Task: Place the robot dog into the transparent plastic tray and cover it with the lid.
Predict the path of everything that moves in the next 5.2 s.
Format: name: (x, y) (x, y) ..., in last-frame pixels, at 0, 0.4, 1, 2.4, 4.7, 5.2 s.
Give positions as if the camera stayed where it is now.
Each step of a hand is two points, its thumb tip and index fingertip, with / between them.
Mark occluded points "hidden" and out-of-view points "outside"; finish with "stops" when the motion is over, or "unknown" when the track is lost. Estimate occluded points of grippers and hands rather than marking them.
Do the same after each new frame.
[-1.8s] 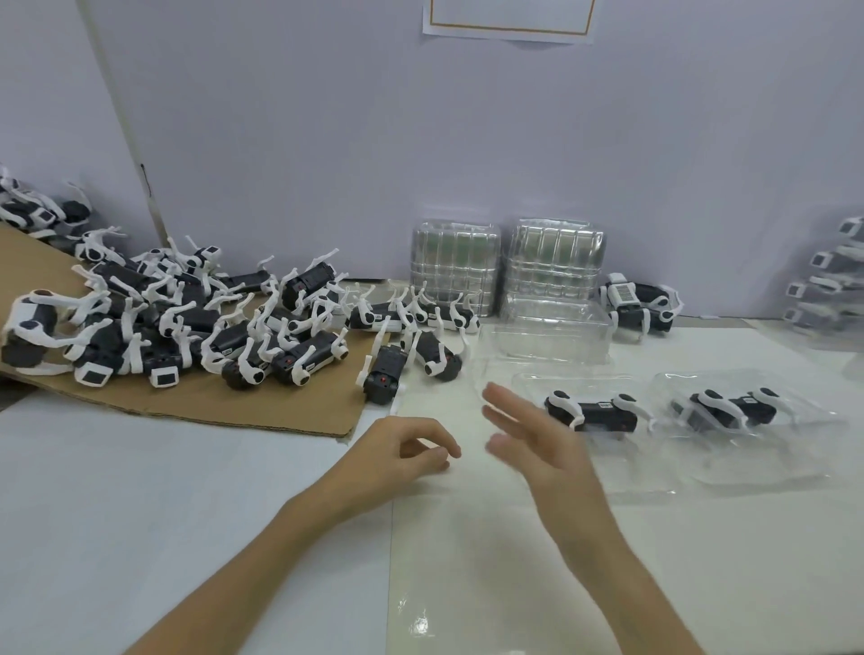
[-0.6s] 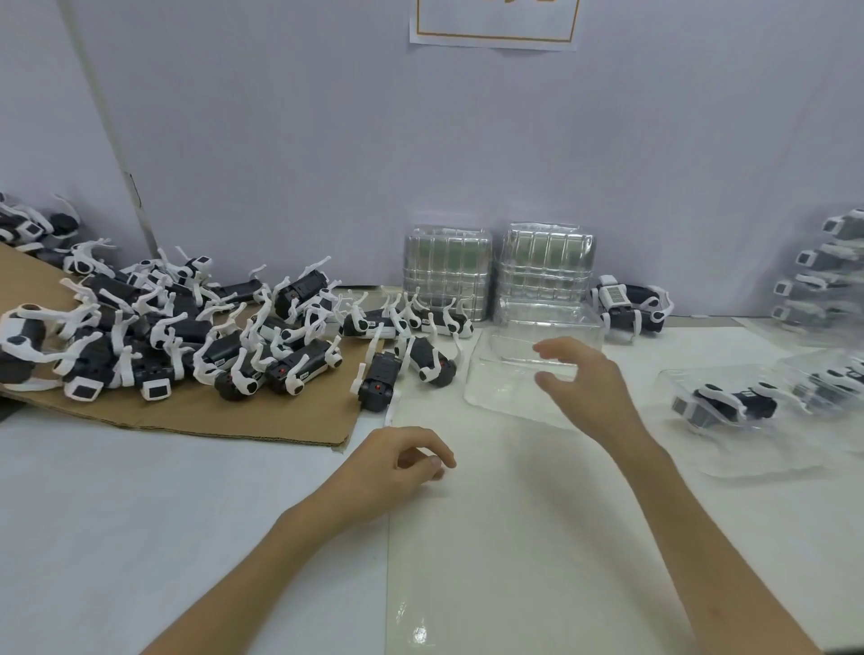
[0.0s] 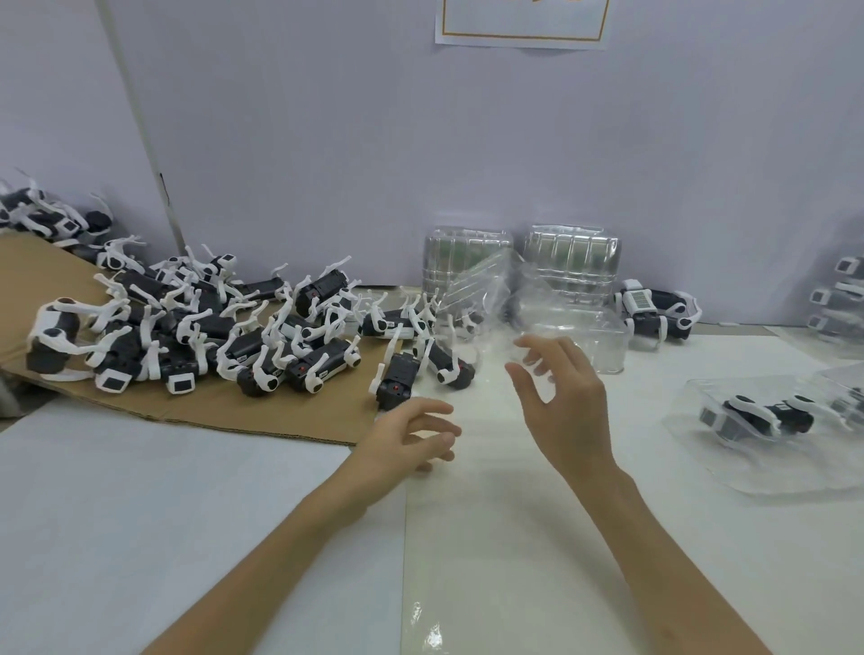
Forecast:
clear plastic tray: (483, 308) (423, 354) (487, 422) (515, 453) stops
black and white robot dog: (397, 378) (397, 378) (397, 379) (396, 354) (382, 383) (387, 382)
left hand: (452, 432)/(454, 412) (439, 402)/(444, 415) (396, 404)/(365, 346) (379, 377)/(397, 383) (420, 397)/(415, 387) (423, 412)/(440, 386)
right hand: (512, 362)/(519, 342) (452, 399)/(458, 372) (524, 411)/(510, 412) (455, 420)/(441, 344) (450, 385)/(432, 389) (465, 366)/(449, 373)

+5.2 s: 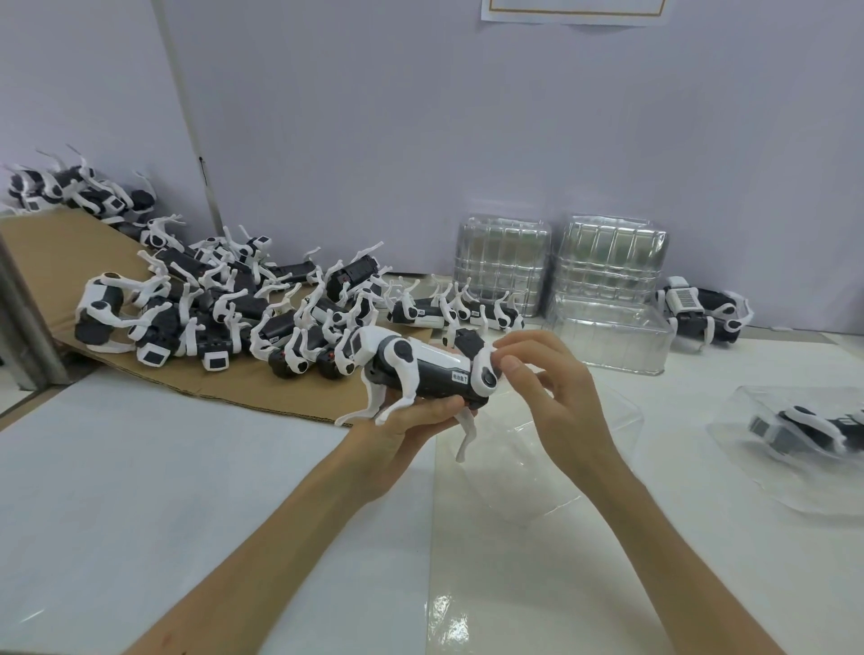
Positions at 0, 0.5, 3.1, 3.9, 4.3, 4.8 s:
clear plastic tray: (543, 452) (543, 452) (543, 452) (508, 436) (513, 460) (513, 460)
black and white robot dog: (423, 370) (407, 364) hidden (731, 308) stops
black and white robot dog: (468, 342) (468, 342) (468, 342) (506, 340) (545, 292) (500, 370)
left hand: (457, 403)/(475, 377) (442, 383)/(447, 362) unknown
right hand: (504, 358)/(487, 364) (475, 383)/(462, 402) unknown

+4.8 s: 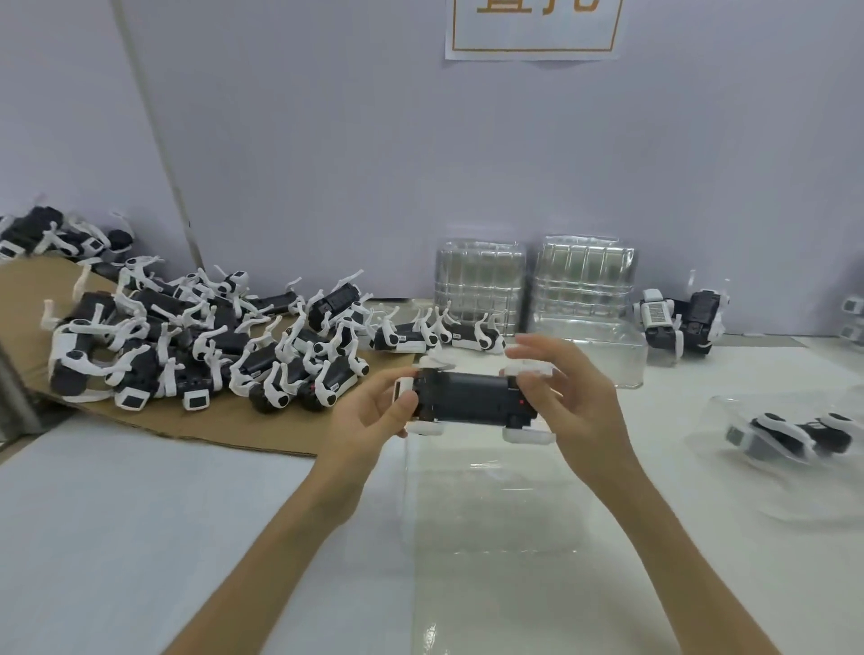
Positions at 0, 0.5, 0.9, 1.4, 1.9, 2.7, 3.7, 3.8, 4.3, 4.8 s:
clear plastic tray: (494, 486) (494, 486) (483, 483) (479, 483) (480, 480) (473, 436) (468, 435) (468, 436) (476, 445) (499, 462)
black and white robot dog: (473, 398) (501, 396) (483, 422) (481, 441) (480, 453) (470, 430) (466, 424) (465, 425) (483, 431) (485, 440)
left hand: (415, 390)/(429, 373) (428, 430)/(441, 406) (414, 422)/(435, 401) (408, 425)/(435, 419) (443, 435)/(440, 425) (447, 435)/(426, 412) (431, 419)/(406, 394) (439, 421)/(410, 398) (419, 417)/(404, 398) (426, 423)/(427, 404)
right hand: (521, 369)/(512, 346) (529, 403)/(528, 378) (512, 420)/(513, 404) (512, 448)/(511, 423) (529, 422)/(501, 418) (507, 422)/(513, 359) (501, 415)/(512, 361) (503, 416)/(510, 361) (524, 407)/(529, 376) (441, 442)/(432, 403)

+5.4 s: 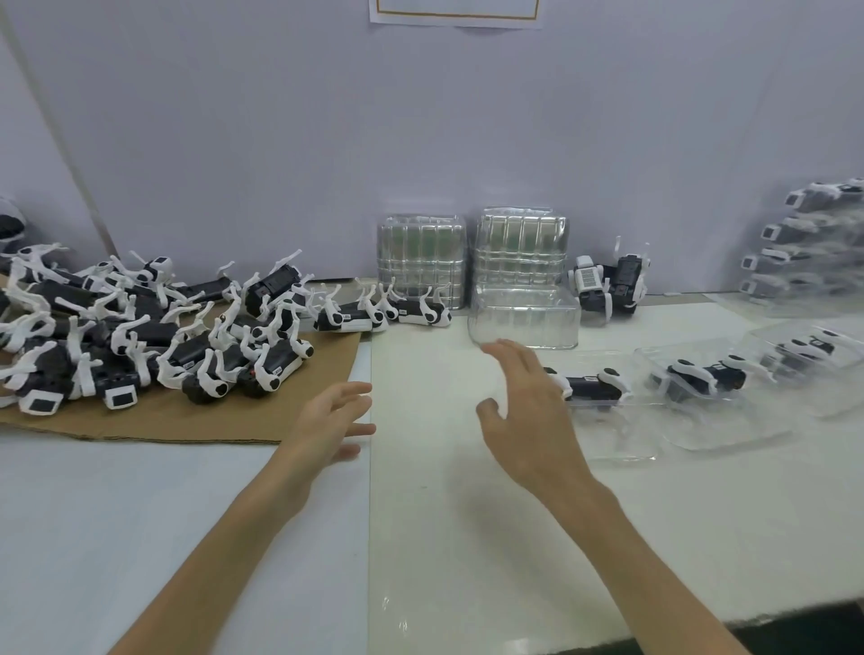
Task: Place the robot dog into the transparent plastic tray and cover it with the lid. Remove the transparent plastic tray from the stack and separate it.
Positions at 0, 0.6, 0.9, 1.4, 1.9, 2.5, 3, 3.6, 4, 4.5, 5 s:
clear plastic tray: (594, 412) (636, 407) (685, 391) (702, 375) stops
black and white robot dog: (587, 388) (633, 384) (681, 369) (704, 358) stops
small stack of clear plastic trays: (524, 316) (524, 316) (524, 316) (524, 316) (514, 324) (383, 359) (395, 363) (397, 366) (396, 366) (393, 366) (366, 365)
clear tray packed with a robot dog: (707, 386) (750, 380) (794, 368) (824, 360) hidden hidden hidden hidden hidden hidden hidden
clear tray packed with a robot dog: (806, 358) (829, 356) (858, 346) hidden hidden hidden hidden hidden hidden hidden hidden
left hand: (363, 394)/(374, 385) (365, 398)/(373, 385) (367, 399)/(373, 387) (369, 402)/(377, 390) (375, 405)/(382, 393) (389, 381)/(409, 383) (388, 388)/(414, 376) (393, 388)/(420, 394) (399, 387)/(424, 384) (393, 390)/(417, 385) (395, 405)/(404, 406)
right hand: (485, 398)/(480, 342) (526, 383)/(541, 360) (584, 370)/(587, 355) (581, 353)/(582, 337) (537, 330)/(538, 309) (415, 355)/(417, 351) (429, 359)/(426, 353) (434, 362)/(428, 357) (435, 361)/(430, 359) (435, 361)/(429, 358) (375, 437)/(397, 349)

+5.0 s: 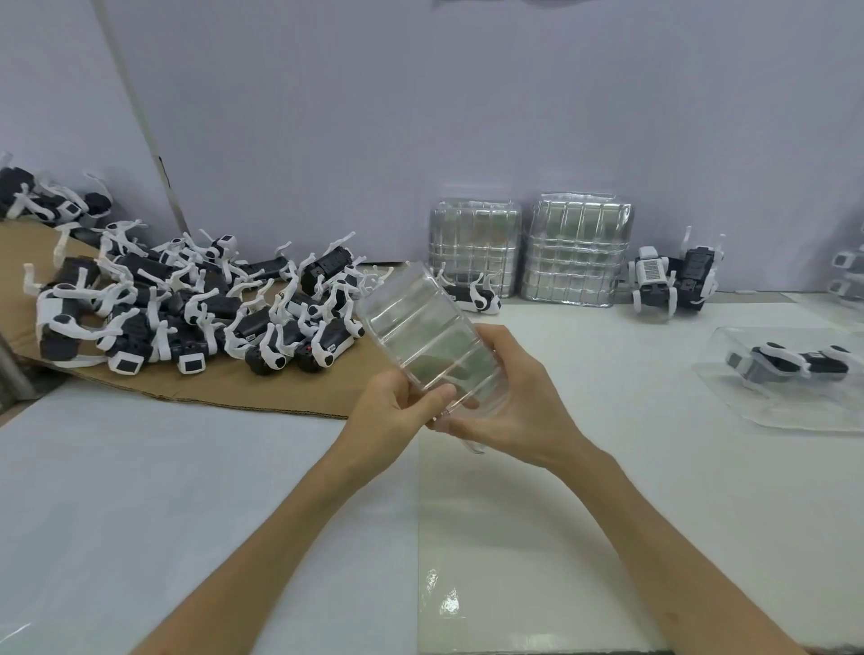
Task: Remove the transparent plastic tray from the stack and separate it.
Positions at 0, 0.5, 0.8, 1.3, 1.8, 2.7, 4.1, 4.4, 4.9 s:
small stack of clear plastic trays: (432, 344) (457, 350) (458, 354) (457, 355) (450, 347) (446, 335) (450, 337) stops
left hand: (451, 388)/(458, 390) (448, 380)/(474, 357) (456, 382)/(483, 367) (458, 383)/(488, 366) (438, 379)/(462, 348) (448, 383)/(454, 386) (449, 382)/(464, 383) (451, 378)/(468, 367) (454, 373)/(476, 366)
right hand: (429, 418)/(454, 332) (474, 358)/(475, 323) (494, 343)/(479, 332) (497, 345)/(481, 341) (441, 398)/(469, 321) (455, 392)/(481, 295) (455, 387)/(482, 302) (463, 382)/(483, 300) (467, 376)/(488, 300)

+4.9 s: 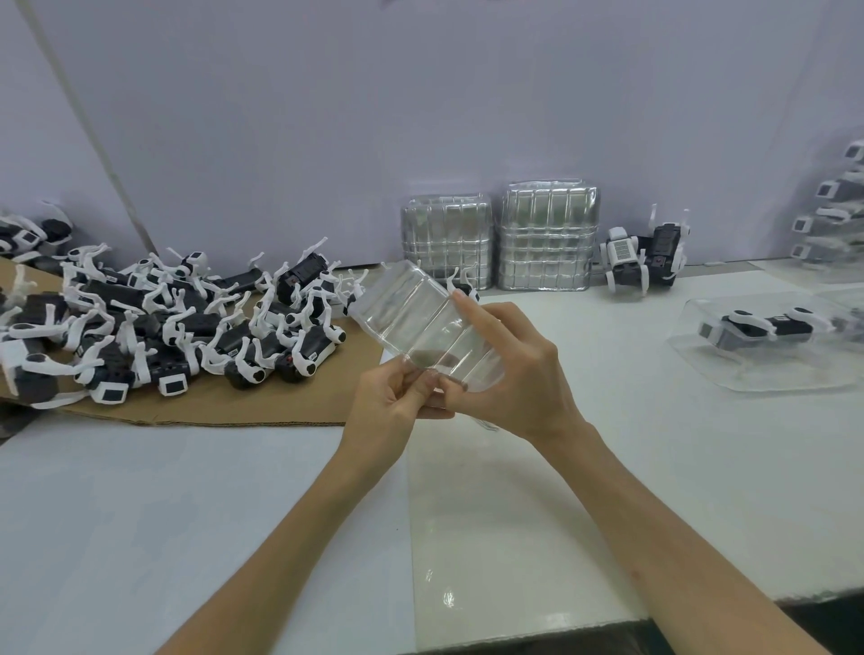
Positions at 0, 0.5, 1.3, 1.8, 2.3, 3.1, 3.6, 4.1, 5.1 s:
small stack of clear plastic trays: (427, 331) (418, 346) (319, 305) (355, 277) (535, 298) (543, 296) stops
clear plastic tray: hidden (520, 278) (464, 384) (468, 405) (476, 397) (470, 396) (426, 336) (400, 334) (413, 332)
left hand: (432, 368)/(452, 359) (410, 379)/(426, 373) (324, 336)/(335, 325) (383, 339)/(386, 336) (405, 373)/(398, 361) (398, 371)/(399, 407) (371, 360)/(347, 356) (410, 366)/(427, 356) (417, 372)/(434, 360)
right hand: (445, 370)/(459, 293) (513, 326)/(553, 256) (457, 400)/(450, 382) (401, 317)/(400, 284) (561, 305)/(550, 288) (459, 336)/(459, 338) (449, 347)/(444, 330) (430, 363)/(435, 327) (431, 362)/(439, 347)

